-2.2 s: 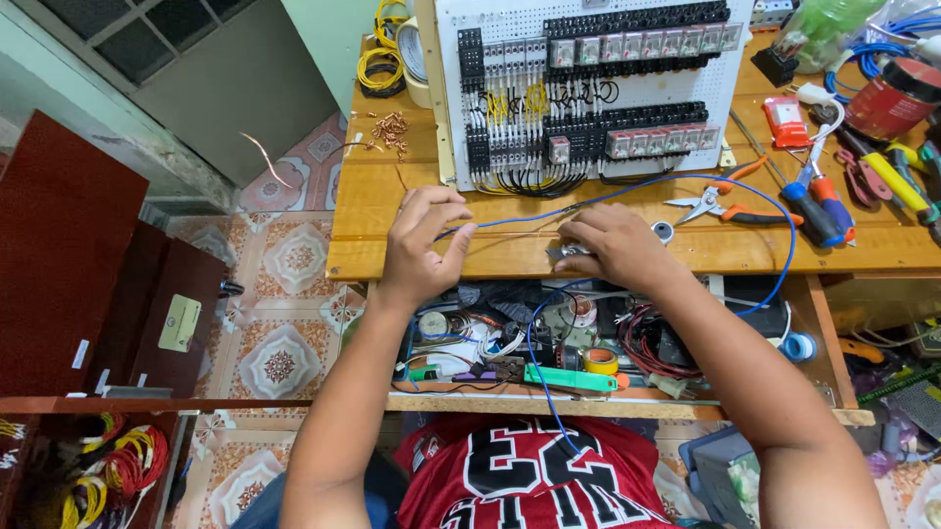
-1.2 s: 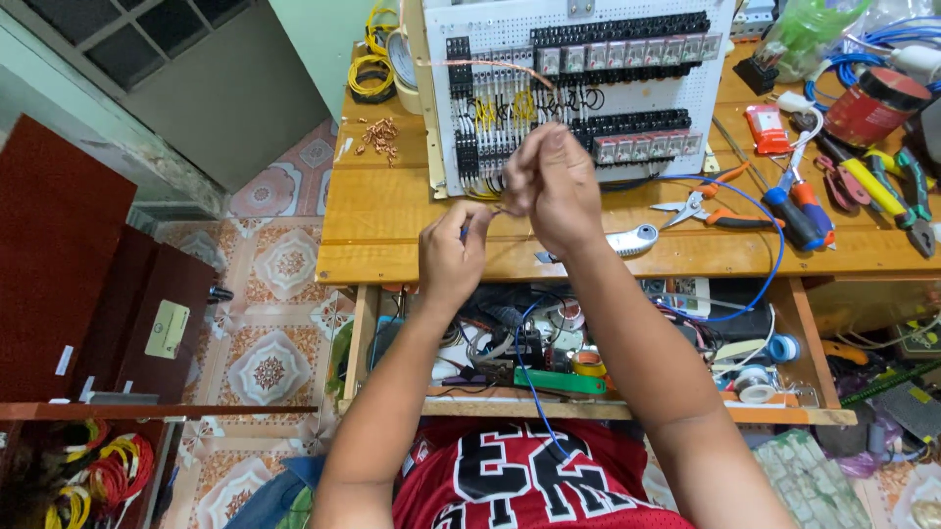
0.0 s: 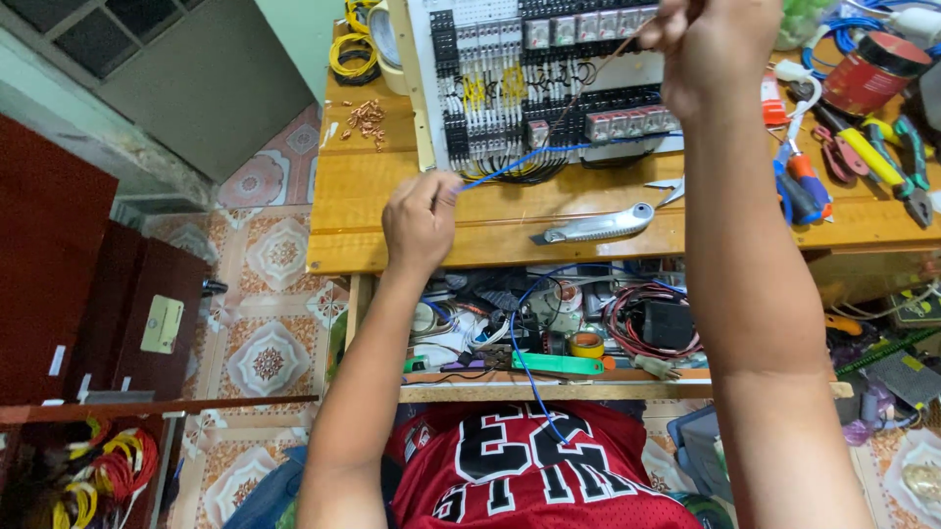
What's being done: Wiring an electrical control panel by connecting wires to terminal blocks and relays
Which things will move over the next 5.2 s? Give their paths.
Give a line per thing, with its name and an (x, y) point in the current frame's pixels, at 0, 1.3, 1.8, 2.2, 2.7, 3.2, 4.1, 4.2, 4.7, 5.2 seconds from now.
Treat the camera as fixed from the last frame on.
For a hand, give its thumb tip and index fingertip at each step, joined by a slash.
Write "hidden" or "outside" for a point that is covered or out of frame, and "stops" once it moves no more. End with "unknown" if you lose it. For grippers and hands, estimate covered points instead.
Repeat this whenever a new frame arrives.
blue wire with stripped copper end: (515, 163) (501, 210) (510, 218) (510, 215) (506, 223) (503, 220) (489, 225) (491, 225) (483, 225) (477, 223)
silver utility knife: (595, 226) (595, 226) (595, 226) (589, 226) (595, 230) (573, 231) (538, 214) (536, 214) (521, 223) (521, 224)
left hand: (453, 179)/(456, 188) (469, 192)/(470, 209) (468, 190)/(470, 206) (479, 200)/(478, 205) (481, 199)/(475, 198) (471, 195)/(467, 207) stops
right hand: outside (545, 207)/(543, 198) (548, 217)/(547, 209) (556, 235)/(554, 200) (548, 243)/(549, 218) (554, 250)/(552, 221) (508, 221)/(507, 196) (508, 218)/(507, 201) (495, 224)/(497, 215) (492, 227)/(501, 221)

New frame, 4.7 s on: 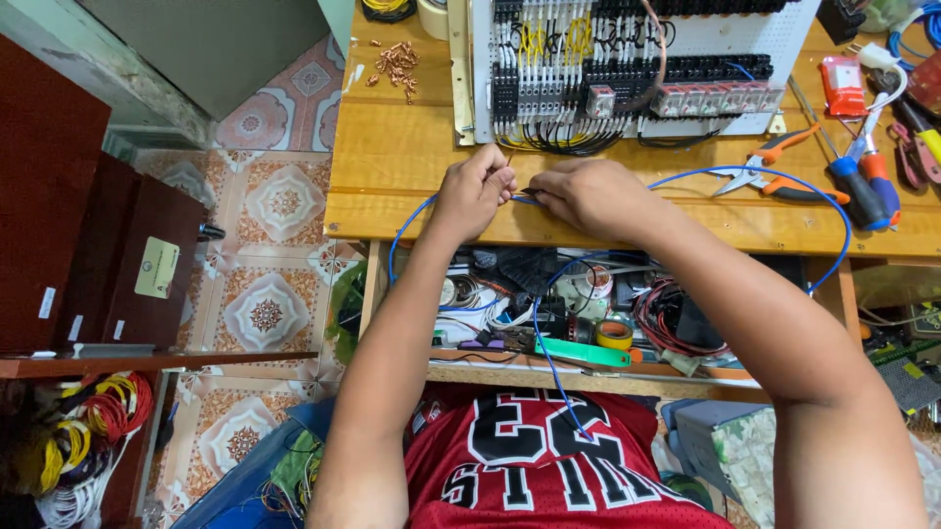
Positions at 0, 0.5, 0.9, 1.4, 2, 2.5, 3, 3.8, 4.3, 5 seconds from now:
left hand: (511, 166)/(508, 180) (511, 166)/(508, 181) (514, 168)/(509, 182) (511, 166)/(510, 178) (511, 167)/(510, 179) (516, 186)/(505, 187) stops

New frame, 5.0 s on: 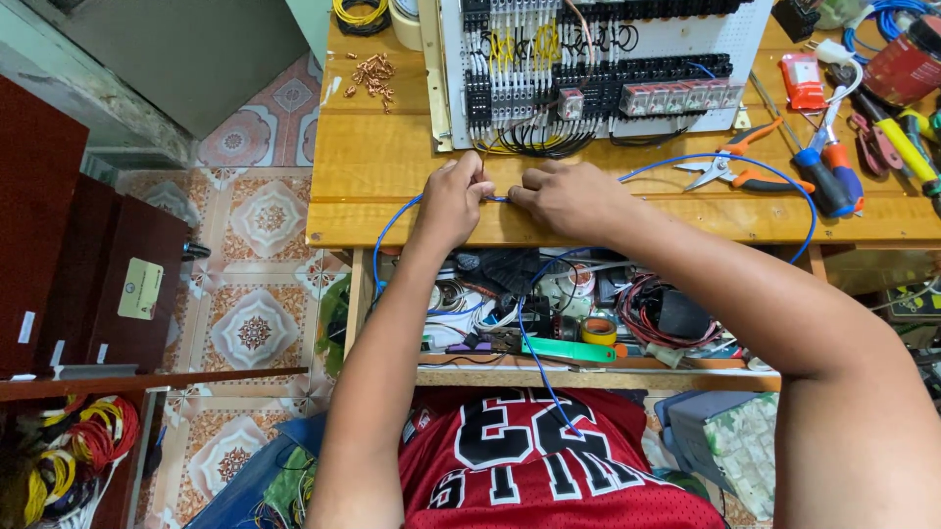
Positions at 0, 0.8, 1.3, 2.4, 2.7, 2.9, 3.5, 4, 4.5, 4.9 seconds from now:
blue wire with stripped copper end: (500, 198) (504, 199) (506, 199) (509, 198) (511, 199) (514, 199) (514, 199) (517, 200) (534, 175) (543, 180)
silver utility knife: hidden hidden hidden hidden hidden hidden hidden (599, 210) (637, 218) (628, 223)
right hand: (530, 205)/(523, 199) (539, 205)/(532, 200) (538, 203)/(539, 200) (547, 202)/(543, 199) (551, 203)/(546, 197) (556, 204)/(554, 199) (553, 201)/(551, 201) (562, 209)/(560, 202) (560, 219)/(561, 209) (548, 226)/(553, 199)

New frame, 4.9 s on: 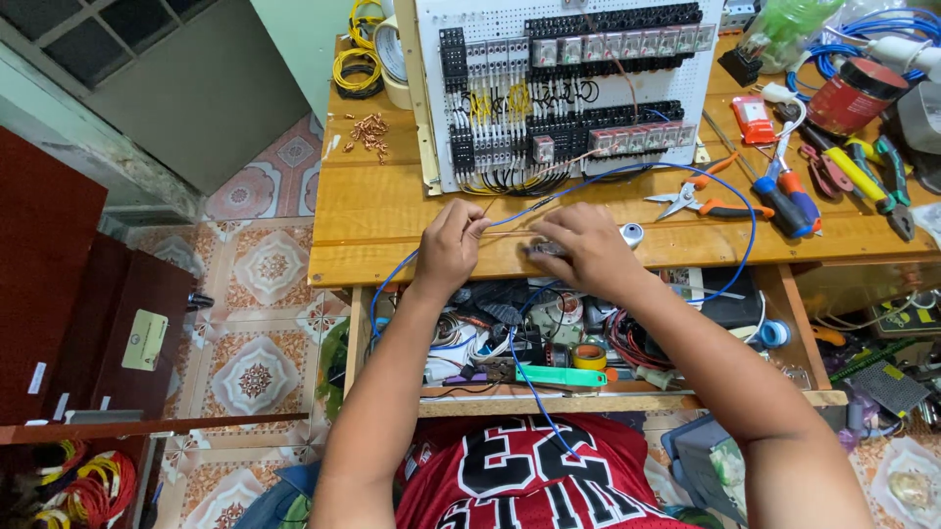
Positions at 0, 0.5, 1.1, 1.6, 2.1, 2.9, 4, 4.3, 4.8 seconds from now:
blue wire with stripped copper end: (522, 215) (527, 220) (548, 217) (516, 194) (513, 201) (507, 226) (505, 227) (503, 226) (494, 231)
silver utility knife: (585, 242) (593, 246) (593, 246) (593, 246) (593, 246) (593, 246) (577, 244) (556, 251) (522, 244)
left hand: (489, 218)/(481, 221) (518, 227)/(513, 228) (528, 228)/(515, 238) (521, 225)/(508, 190) (477, 206)/(487, 206) (479, 215)/(486, 222) (484, 221)/(483, 225) (482, 220)/(482, 222) (476, 216)/(479, 222)
right hand: (529, 256)/(533, 231) (554, 205)/(527, 213) (667, 163)/(647, 184) (557, 139)/(540, 161) (550, 201)/(547, 183) (535, 223)/(536, 220) (582, 259)/(571, 234) (559, 262)/(545, 237) (529, 252)/(510, 231)

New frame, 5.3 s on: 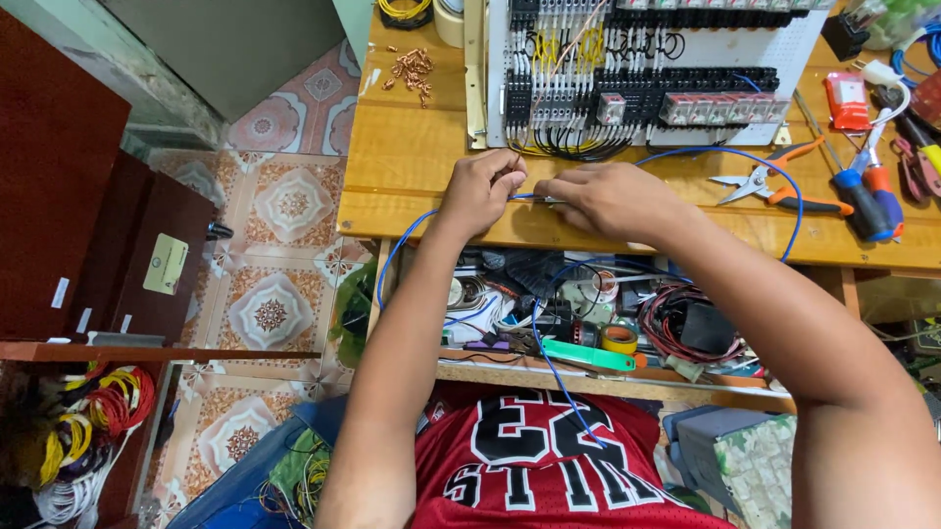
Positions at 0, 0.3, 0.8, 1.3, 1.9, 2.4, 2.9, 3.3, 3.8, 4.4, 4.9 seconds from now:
left hand: (522, 172)/(525, 178) (521, 170)/(524, 177) (520, 169)/(523, 174) (515, 167)/(521, 172) (514, 167)/(520, 172) (516, 168)/(520, 174) (514, 168)/(520, 175) (521, 193)/(524, 185) (518, 178)/(521, 175) (525, 175)/(525, 173) (518, 188)/(516, 184)
right hand: (556, 211)/(556, 201) (538, 200)/(542, 197) (541, 199)/(536, 196) (548, 198)/(536, 197) (548, 198)/(538, 198) (550, 197)/(539, 198) (551, 193)/(542, 195) (555, 194)/(549, 197) (555, 194)/(551, 195) (552, 206)/(546, 203) (547, 203)/(545, 200)

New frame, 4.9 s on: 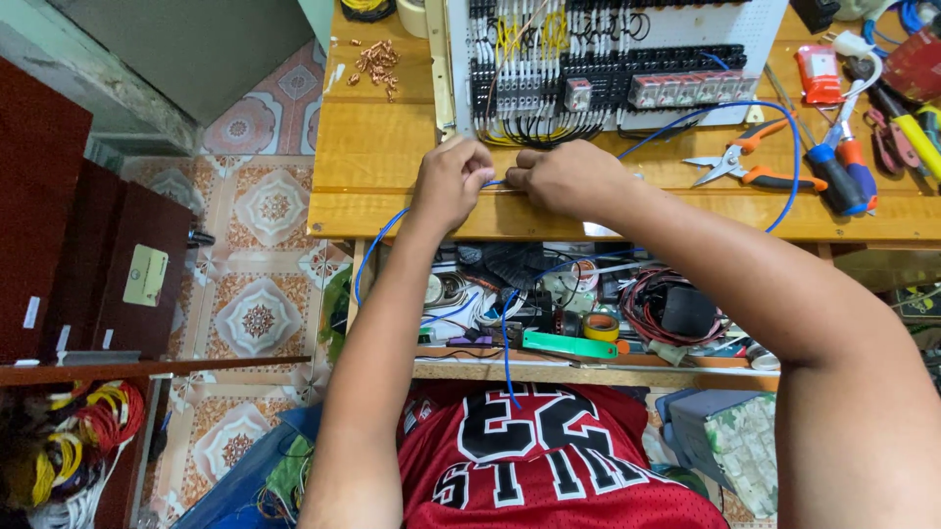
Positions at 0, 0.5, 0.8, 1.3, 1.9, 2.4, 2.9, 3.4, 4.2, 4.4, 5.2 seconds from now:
blue wire with stripped copper end: (497, 182) (498, 181) (499, 182) (503, 182) (505, 182) (510, 182) (510, 183) (516, 183) (524, 172) (525, 170) (551, 194)
silver utility knife: (556, 206) (555, 204) (557, 204) (562, 205) (571, 204) (573, 206) (579, 207) (589, 206) (597, 211) (588, 211) (634, 213)
left hand: (493, 182)/(491, 177) (491, 181)/(494, 178) (490, 180)/(492, 181) (490, 179)/(492, 181) (490, 179)/(490, 181) (490, 178)/(492, 180) (489, 179)/(492, 181) (491, 179)/(492, 180) (493, 175)/(499, 171) (493, 177)/(491, 168) (547, 197)/(546, 195)
right hand: (522, 195)/(520, 192) (529, 184)/(522, 184) (528, 187)/(523, 183) (526, 184)/(528, 187) (539, 187)/(536, 184) (550, 186)/(540, 182) (552, 185)/(536, 182) (559, 183)/(542, 179) (565, 224)/(568, 208) (554, 222)/(554, 200) (593, 174)/(561, 191)

